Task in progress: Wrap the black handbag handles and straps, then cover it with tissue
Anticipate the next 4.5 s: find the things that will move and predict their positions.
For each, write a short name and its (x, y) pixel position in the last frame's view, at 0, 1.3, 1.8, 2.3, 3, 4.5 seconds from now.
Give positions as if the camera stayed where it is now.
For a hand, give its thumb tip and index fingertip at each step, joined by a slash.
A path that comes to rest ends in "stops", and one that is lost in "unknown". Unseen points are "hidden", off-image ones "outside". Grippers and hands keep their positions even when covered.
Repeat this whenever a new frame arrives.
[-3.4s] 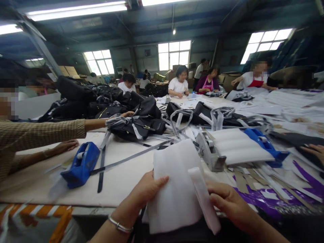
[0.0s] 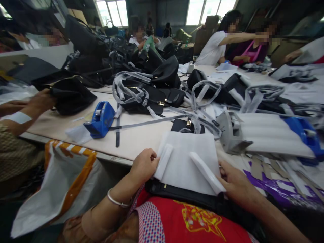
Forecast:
white foam sheet: (187, 162) (193, 166) (186, 164) stops
tissue-wrapped black handbag strap: (198, 111) (204, 127) (185, 113) (194, 114) (197, 113) (202, 100)
left hand: (158, 158)/(157, 160) (198, 180)/(202, 161) (198, 181)/(202, 161) (196, 180)/(201, 161) (192, 123)/(192, 118) (182, 132)/(183, 133)
right hand: (212, 175)/(209, 167) (215, 135)/(218, 141) (180, 106)/(186, 111) (197, 121)/(198, 124) (193, 122)/(191, 117) (239, 70)/(233, 76)

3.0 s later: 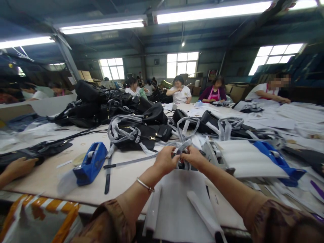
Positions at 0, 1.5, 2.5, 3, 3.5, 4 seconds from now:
tissue-wrapped black handbag strap: (182, 147) (183, 137) (176, 146) (200, 127) (198, 124) (176, 133)
left hand: (179, 158)/(179, 152) (174, 166)/(175, 168) (174, 167)/(172, 169) (174, 165)/(171, 166) (174, 163)/(171, 165) (182, 161)/(182, 166)
right hand: (181, 156)/(179, 151) (198, 120)/(197, 123) (176, 141)/(176, 144) (207, 130)/(185, 114) (190, 106)/(189, 98) (180, 113)/(186, 101)

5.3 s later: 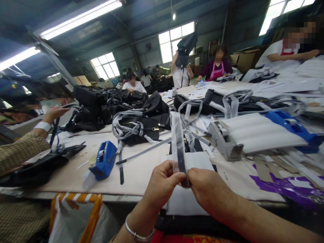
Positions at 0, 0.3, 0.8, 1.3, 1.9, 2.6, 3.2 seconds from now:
tissue-wrapped black handbag strap: (178, 145) (184, 155) (184, 149) (178, 149) (172, 149) (172, 152) (178, 151)
left hand: (188, 175)/(182, 173) (186, 181)/(185, 183) (189, 180)/(191, 183) (178, 172)/(181, 176) (178, 174)/(179, 183) (183, 184)/(185, 177) (183, 177)/(184, 181)
right hand: (193, 180)/(188, 186) (192, 177)/(188, 185) (185, 174)/(188, 182) (187, 181)/(183, 188) (183, 180)/(184, 188) (181, 177)/(188, 185) (178, 171)/(183, 179)

